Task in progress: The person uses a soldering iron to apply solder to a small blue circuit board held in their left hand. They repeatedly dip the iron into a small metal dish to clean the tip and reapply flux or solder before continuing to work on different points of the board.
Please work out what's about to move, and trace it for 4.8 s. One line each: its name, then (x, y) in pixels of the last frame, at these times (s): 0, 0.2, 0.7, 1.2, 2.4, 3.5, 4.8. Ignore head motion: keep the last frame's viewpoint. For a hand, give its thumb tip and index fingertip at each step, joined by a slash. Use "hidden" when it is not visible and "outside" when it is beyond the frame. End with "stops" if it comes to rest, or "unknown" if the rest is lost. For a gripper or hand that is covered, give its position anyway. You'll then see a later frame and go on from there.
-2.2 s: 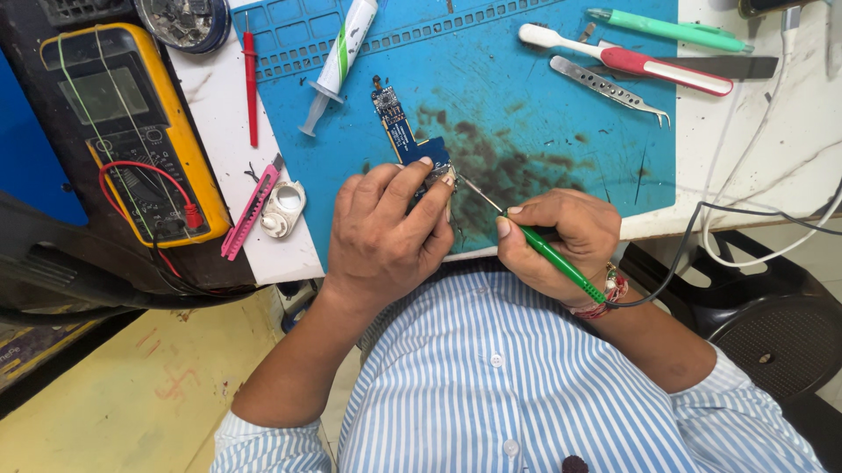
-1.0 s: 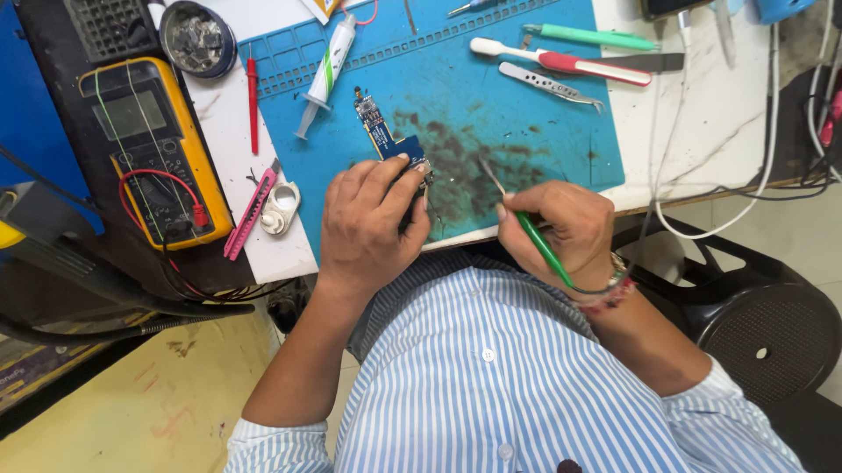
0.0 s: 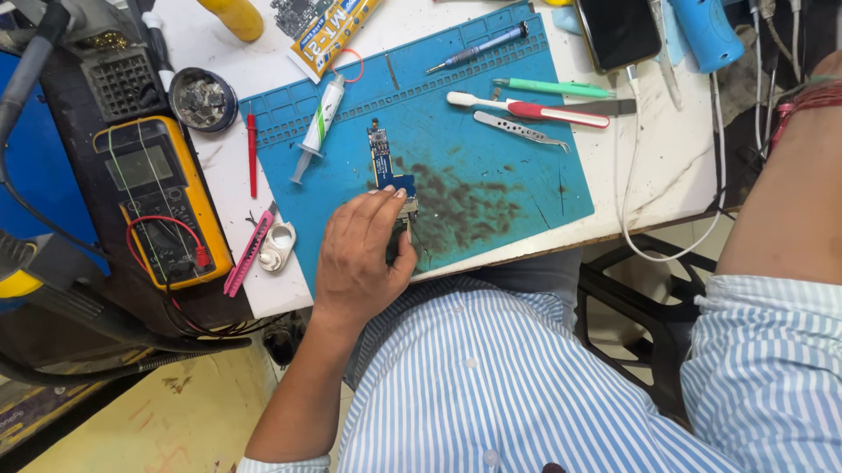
blue precision screwdriver: (479, 49) (479, 49) (479, 49) (436, 55) (468, 156) (515, 113) (490, 200)
round metal tin: (203, 100) (203, 100) (203, 100) (203, 100) (203, 100) (194, 101) (441, 172)
red probe pen: (251, 152) (251, 152) (251, 152) (251, 152) (251, 152) (260, 150) (269, 153)
left hand: (402, 235)/(397, 192) (402, 230)/(396, 189) (405, 230)/(399, 187) (408, 240)/(402, 198) (248, 120)/(171, 72) (236, 112)/(158, 77) (454, 197)/(435, 140)
right hand: (769, 19)/(777, 12) (771, 18)/(778, 10) outside (466, 54)/(444, 45) (463, 182)/(480, 165) (555, 123)/(543, 118) (470, 192)/(472, 181)

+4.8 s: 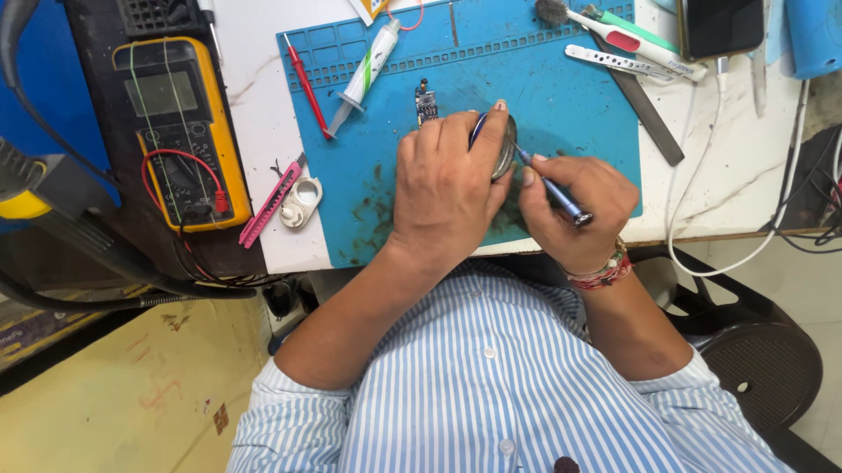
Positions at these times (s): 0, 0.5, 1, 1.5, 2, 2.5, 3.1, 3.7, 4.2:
blue circuit board: (428, 112) (428, 112) (428, 112) (439, 152) stops
blue precision screwdriver: (547, 184) (565, 186) (549, 193) (510, 214) (499, 225) (493, 225) (494, 228) (492, 227) (487, 222)
round metal tin: (500, 145) (487, 135) (454, 57) stops
left hand: (507, 175)/(501, 106) (507, 150)/(476, 75) (442, 176)/(429, 142) (457, 207)/(452, 184) stops
right hand: (527, 172)/(533, 160) (550, 174)/(558, 158) (550, 193)/(548, 176) (503, 210)/(510, 204) (493, 226)/(498, 216) (488, 229)/(490, 218) (489, 232)/(489, 222) (487, 236)/(485, 221) (486, 243)/(478, 225)

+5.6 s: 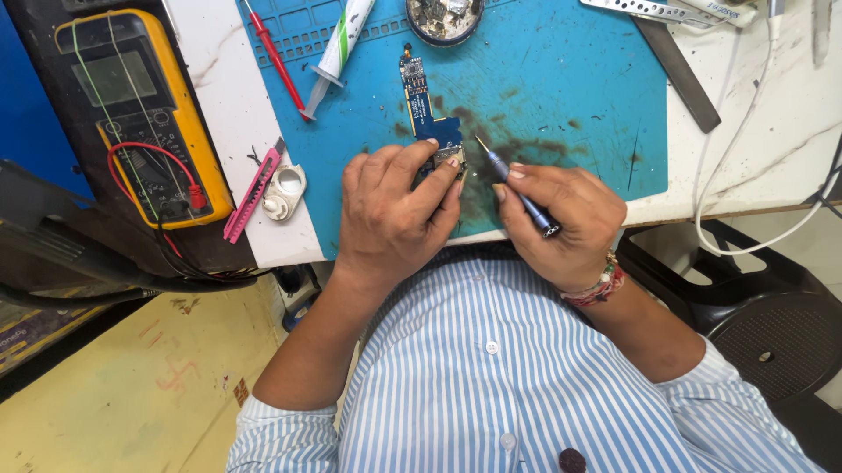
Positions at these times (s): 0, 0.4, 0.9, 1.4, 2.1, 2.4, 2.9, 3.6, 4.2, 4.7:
green soldering iron: hidden hidden hidden hidden hidden hidden hidden hidden (547, 225) (528, 227)
blue precision screwdriver: (516, 185) (521, 169) (509, 180) (501, 181) (490, 184) (488, 194) (551, 122) (620, 46) stops
right hand: (504, 189)/(514, 177) (523, 172)/(530, 160) (516, 183)/(517, 170) (511, 186)/(510, 172) (501, 212)/(491, 183) (497, 228)/(481, 204) (540, 175)/(542, 140) (841, 32)/outside (535, 213)/(549, 200) (508, 213)/(523, 210)

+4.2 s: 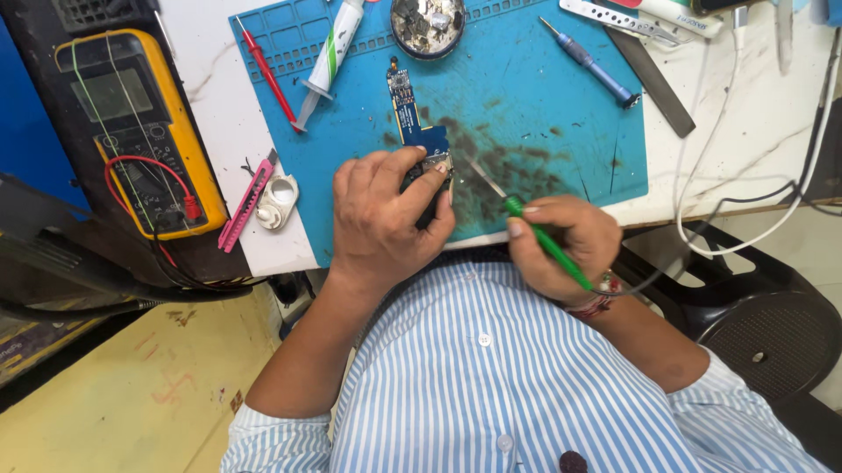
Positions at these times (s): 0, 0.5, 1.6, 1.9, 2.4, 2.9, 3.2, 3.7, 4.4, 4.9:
green soldering iron: (534, 230) (516, 232) (513, 235) (516, 233) (511, 234) (512, 232) (510, 232) (511, 232) (512, 239) (516, 237)
right hand: (523, 218)/(535, 206) (496, 219)/(511, 215) stops

